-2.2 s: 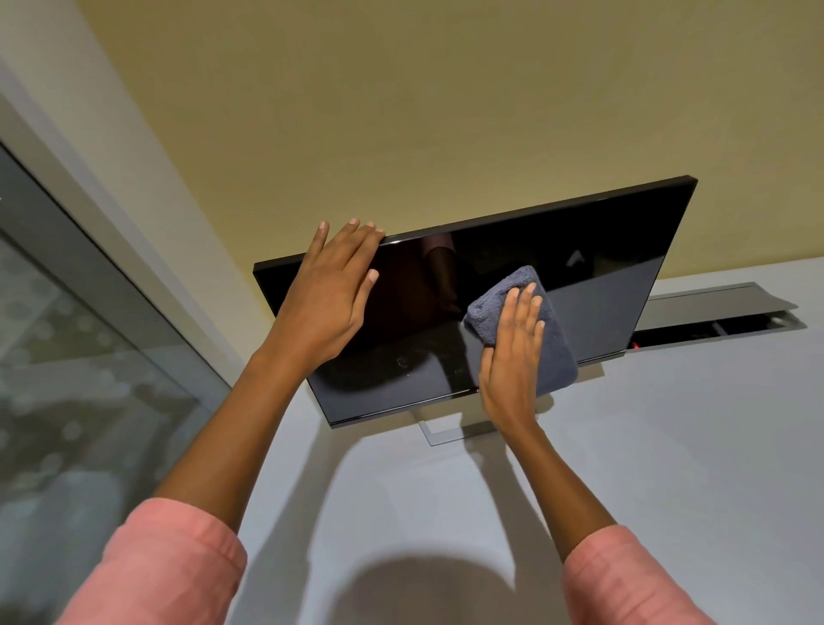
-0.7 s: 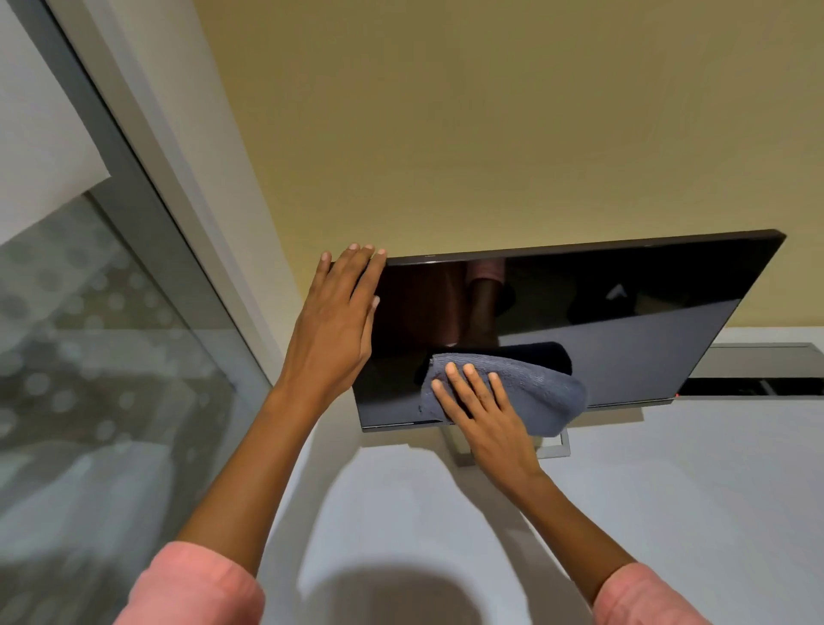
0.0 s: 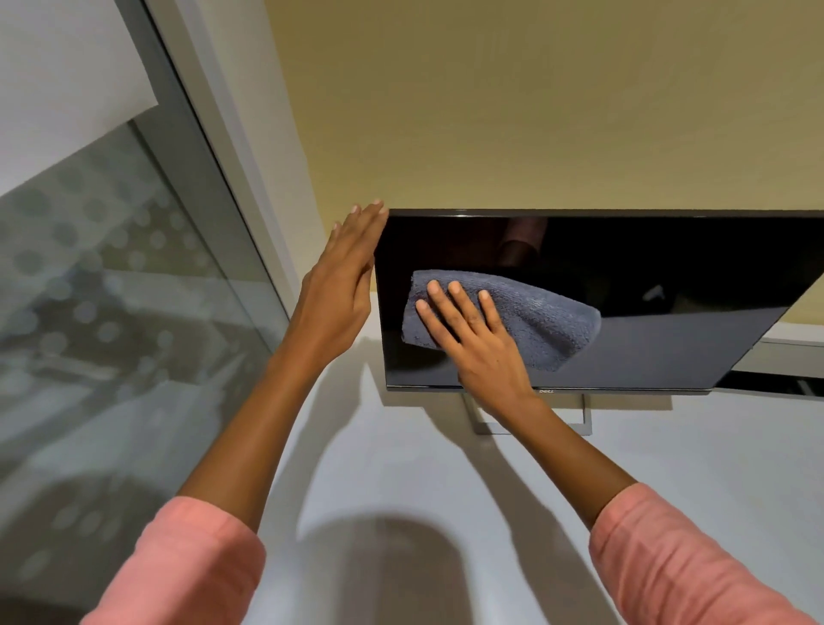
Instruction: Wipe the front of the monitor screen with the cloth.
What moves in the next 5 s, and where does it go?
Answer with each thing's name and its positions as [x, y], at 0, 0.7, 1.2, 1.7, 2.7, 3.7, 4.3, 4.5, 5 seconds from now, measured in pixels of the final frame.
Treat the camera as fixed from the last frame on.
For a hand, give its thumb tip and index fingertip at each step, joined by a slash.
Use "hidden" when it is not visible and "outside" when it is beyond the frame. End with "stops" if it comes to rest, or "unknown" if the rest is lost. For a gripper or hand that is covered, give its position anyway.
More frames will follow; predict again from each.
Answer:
blue-gray cloth: [500, 317] [487, 331] [498, 371] [471, 357] [506, 384] [587, 394] [673, 342] [647, 368] [642, 360]
left hand: [355, 258]/[380, 203] [359, 262]/[381, 209] [357, 268]/[381, 212] [378, 267]/[379, 213] [466, 255]/[453, 204] [509, 254]/[498, 203] [571, 257]/[555, 207] [577, 256]/[571, 207] [614, 251]/[612, 205]
right hand: [475, 335]/[426, 300] [457, 342]/[412, 313] [479, 387]/[433, 373] [442, 367]/[397, 351] [479, 397]/[437, 379] [566, 400]/[525, 379] [680, 359]/[705, 311] [632, 393]/[687, 357] [633, 357]/[697, 339]

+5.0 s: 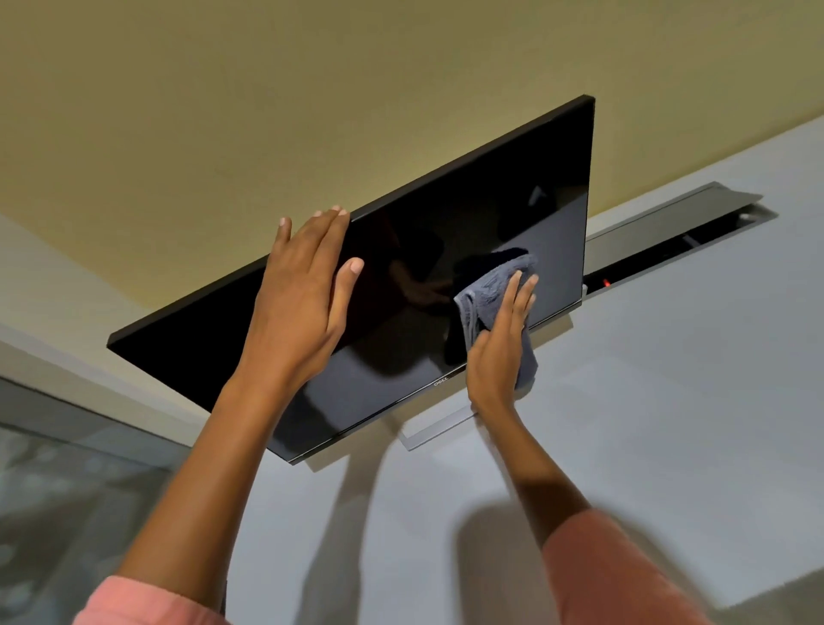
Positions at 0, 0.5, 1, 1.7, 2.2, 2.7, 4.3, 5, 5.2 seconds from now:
blue-gray cloth: [496, 313] [495, 338] [556, 257] [520, 294] [517, 333] [542, 329] [357, 465] [399, 461] [409, 439]
left hand: [354, 252]/[341, 205] [411, 237]/[391, 180] [399, 227]/[392, 179] [394, 224]/[392, 180] [396, 226]/[393, 181] [400, 229]/[394, 180] [338, 511]/[320, 472] [355, 549]/[340, 501] [352, 545]/[341, 497]
right hand: [490, 314]/[528, 271] [499, 337]/[541, 312] [537, 264]/[590, 222] [505, 299]/[546, 257] [507, 354]/[536, 330] [558, 329]/[569, 317] [351, 510]/[374, 453] [386, 480]/[376, 444] [384, 446]/[376, 424]

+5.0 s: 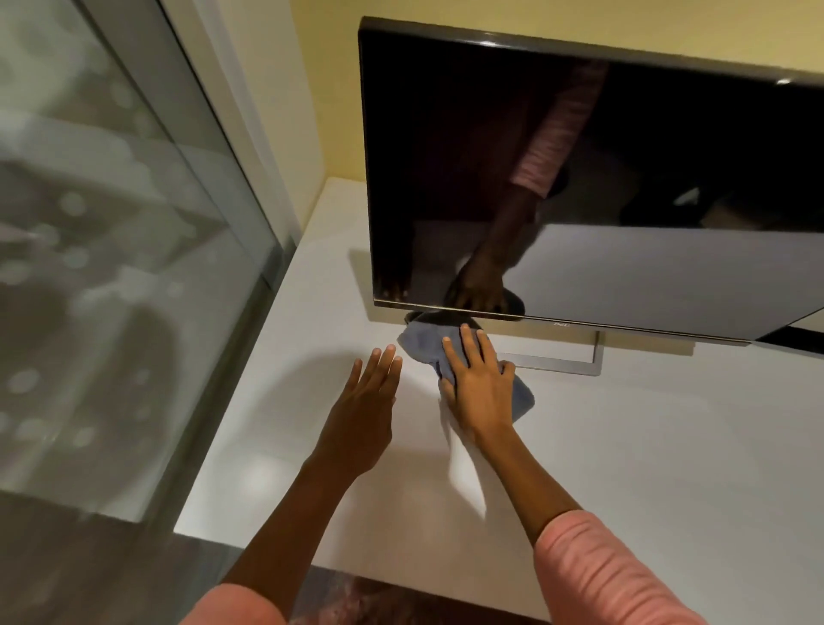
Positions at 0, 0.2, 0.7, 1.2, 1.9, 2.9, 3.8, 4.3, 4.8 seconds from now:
blue-gray cloth: [463, 366] [482, 352] [479, 374] [494, 379] [622, 375] [488, 365] [614, 397] [624, 409] [623, 379]
left hand: [382, 411]/[392, 364] [382, 407]/[396, 362] [410, 420]/[429, 369] [457, 406]/[466, 363] [482, 426]/[514, 387] [420, 434]/[433, 378] [533, 383]/[569, 325] [582, 397]/[630, 330] [548, 410]/[593, 343]
right hand: [444, 374]/[449, 336] [455, 343]/[456, 318] [455, 389]/[462, 334] [461, 393]/[474, 343] [588, 365]/[604, 329] [450, 402]/[463, 348] [595, 412]/[590, 358] [601, 429]/[605, 367] [595, 394]/[604, 336]

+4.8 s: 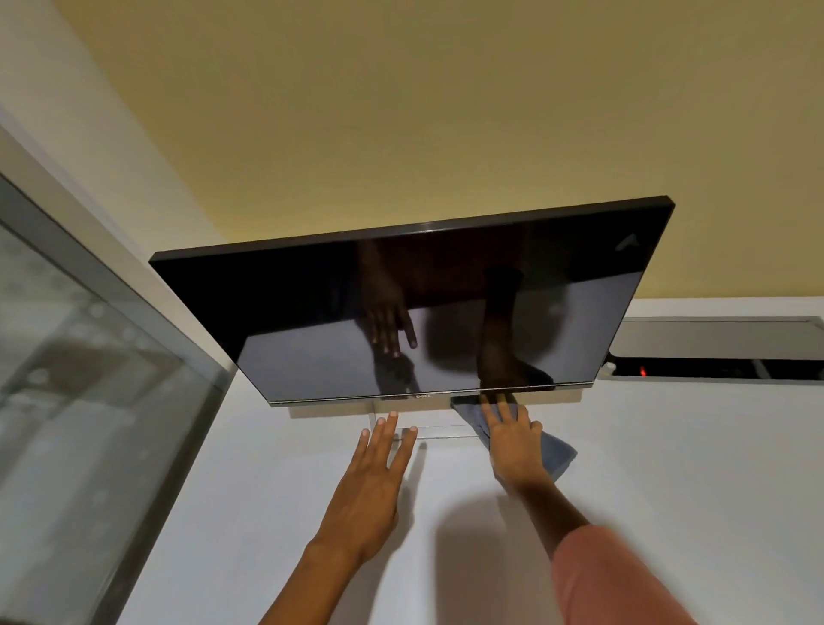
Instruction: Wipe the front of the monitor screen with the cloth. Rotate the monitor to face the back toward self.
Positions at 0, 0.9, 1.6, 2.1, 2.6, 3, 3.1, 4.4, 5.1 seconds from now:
blue-gray cloth: [515, 436] [532, 466] [589, 504] [602, 518] stops
black Dell monitor: [425, 313] [425, 313] [425, 313] [425, 313] [407, 322] [406, 319] [407, 320] [420, 380] [454, 408]
left hand: [385, 477]/[410, 412] [432, 470]/[452, 409] [485, 463]/[514, 406] [510, 356]/[511, 296] [446, 271]/[400, 223] [433, 279]/[394, 217] [433, 283]/[391, 217] [422, 331]/[394, 261] [548, 369]/[474, 309]
right hand: [489, 454]/[486, 398] [509, 487]/[513, 420] [543, 503]/[585, 450] [626, 345]/[670, 267] [630, 239]/[648, 176] [640, 263]/[645, 191] [640, 266]/[647, 195] [666, 546]/[725, 430] [715, 410]/[637, 337]

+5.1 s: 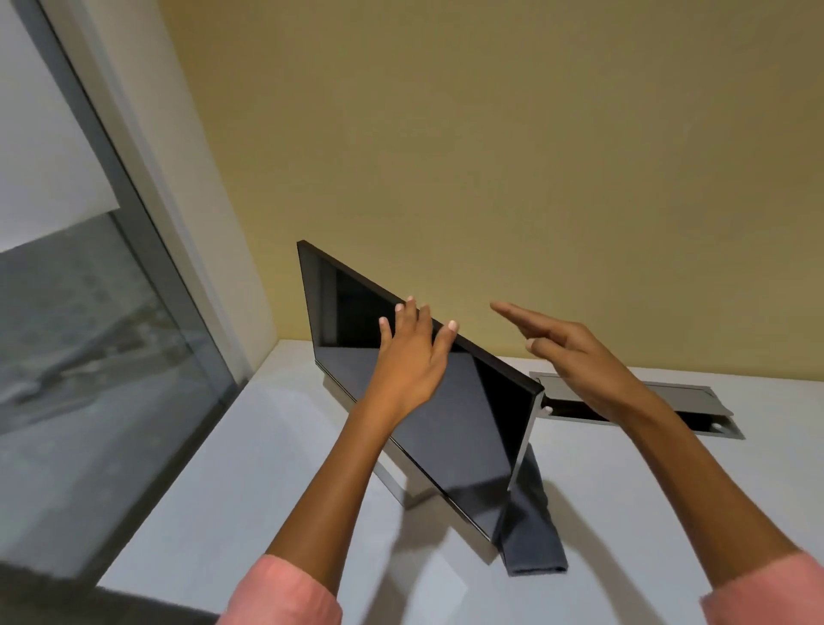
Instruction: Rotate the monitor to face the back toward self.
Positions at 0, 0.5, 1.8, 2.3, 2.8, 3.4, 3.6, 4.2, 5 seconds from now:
black Dell monitor: [412, 393] [419, 383] [395, 393] [361, 389] [345, 386] [357, 346] [358, 343] [370, 337] [363, 331]
left hand: [451, 324]/[422, 302] [491, 332]/[442, 311] [426, 356]/[404, 312] [332, 367]/[300, 299] [293, 381]/[283, 307] [243, 329]/[258, 329] [241, 328]/[253, 324] [281, 311]/[269, 272] [275, 301]/[271, 257]
right hand: [533, 351]/[493, 310] [454, 288]/[414, 263] [399, 294]/[347, 271] [391, 320]/[351, 269] [389, 319]/[359, 266] [399, 317]/[387, 257] [393, 311]/[394, 257] [395, 316]/[414, 264] [387, 312]/[409, 260]

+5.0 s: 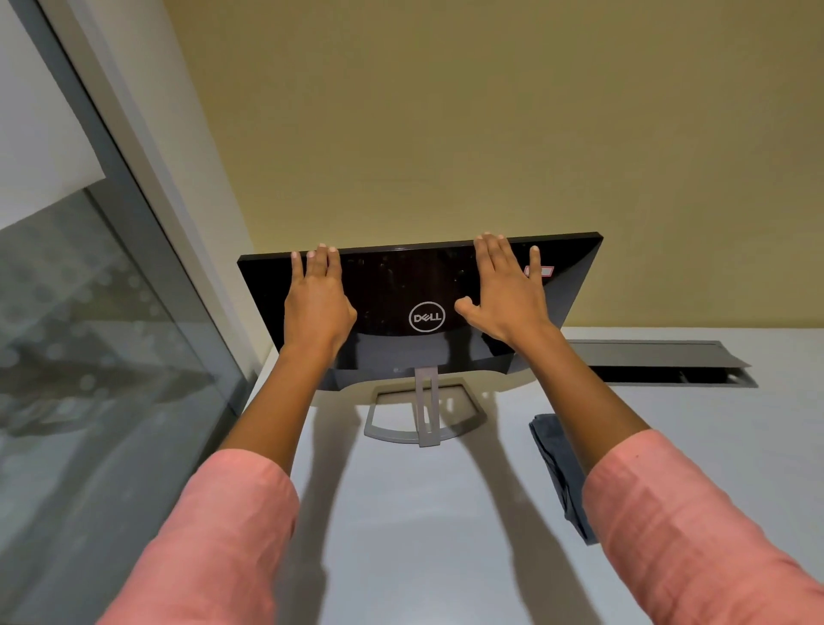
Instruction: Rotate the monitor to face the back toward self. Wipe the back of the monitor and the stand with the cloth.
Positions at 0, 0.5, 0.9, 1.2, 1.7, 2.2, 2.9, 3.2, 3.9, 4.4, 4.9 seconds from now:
blue-gray cloth: [565, 477] [565, 477] [565, 477] [580, 476] [570, 474] [516, 463] [392, 403] [337, 352] [329, 345] [331, 323] [325, 330]
left hand: [334, 289]/[324, 236] [352, 302]/[328, 247] [427, 328]/[400, 277] [474, 389]/[461, 341] [467, 403]/[457, 354] [452, 393]/[437, 362] [315, 341]/[326, 314] [238, 286]/[224, 250] [227, 275]/[226, 240] [245, 272]/[240, 233] [250, 265]/[242, 231]
right hand: [463, 294]/[483, 233] [465, 305]/[483, 237] [499, 431]/[501, 393] [543, 467]/[554, 434] [551, 484]/[547, 437] [504, 480]/[503, 417] [385, 421]/[355, 368] [308, 354]/[282, 330] [304, 346]/[275, 307] [320, 323]/[300, 278] [302, 331]/[290, 288]

